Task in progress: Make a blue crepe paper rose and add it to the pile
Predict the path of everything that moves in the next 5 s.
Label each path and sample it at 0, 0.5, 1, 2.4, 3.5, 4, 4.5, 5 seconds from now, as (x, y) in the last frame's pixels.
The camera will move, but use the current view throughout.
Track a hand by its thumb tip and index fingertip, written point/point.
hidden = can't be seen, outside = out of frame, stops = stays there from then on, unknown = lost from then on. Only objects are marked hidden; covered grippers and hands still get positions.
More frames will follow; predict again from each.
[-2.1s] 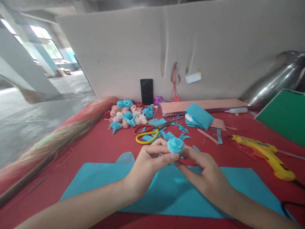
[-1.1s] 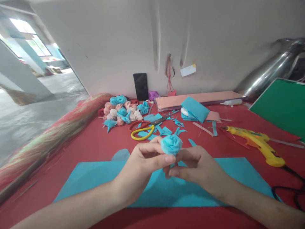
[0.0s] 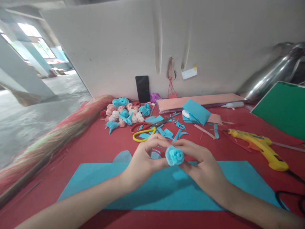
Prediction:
left hand: (178, 159)/(175, 154) (183, 173)/(180, 138) (185, 172)/(188, 154) (136, 95)/(134, 97) (136, 100)/(133, 99) (133, 100)/(131, 98) (137, 94)/(136, 93) (164, 119)/(160, 132)
right hand: (171, 157)/(164, 158) (180, 144)/(170, 144) (183, 146)/(173, 139) (180, 151)/(168, 148) (179, 151)/(166, 150) (179, 152)/(166, 151) (179, 152)/(166, 152) (178, 154)/(166, 153)

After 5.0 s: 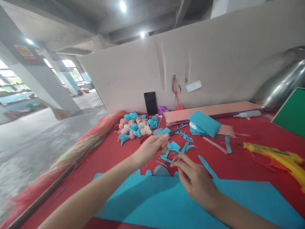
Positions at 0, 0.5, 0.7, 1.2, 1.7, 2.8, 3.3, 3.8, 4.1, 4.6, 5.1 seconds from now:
left hand: (168, 134)/(165, 145) (145, 111)/(144, 109) (146, 114)/(144, 111) (146, 117)/(145, 114) (146, 115)/(144, 113) (147, 117)/(147, 116) (145, 117)/(144, 116) (147, 115)/(146, 114) (161, 177)/(157, 183) outside/(172, 221) outside
right hand: (183, 169)/(170, 168) (183, 169)/(171, 169) (183, 170)/(171, 171) (183, 170)/(172, 173) (184, 171)/(172, 173) (183, 169)/(172, 173) (184, 170)/(172, 173) (183, 169)/(171, 171) (184, 166)/(173, 168) (181, 160)/(174, 161) (161, 156)/(160, 150)

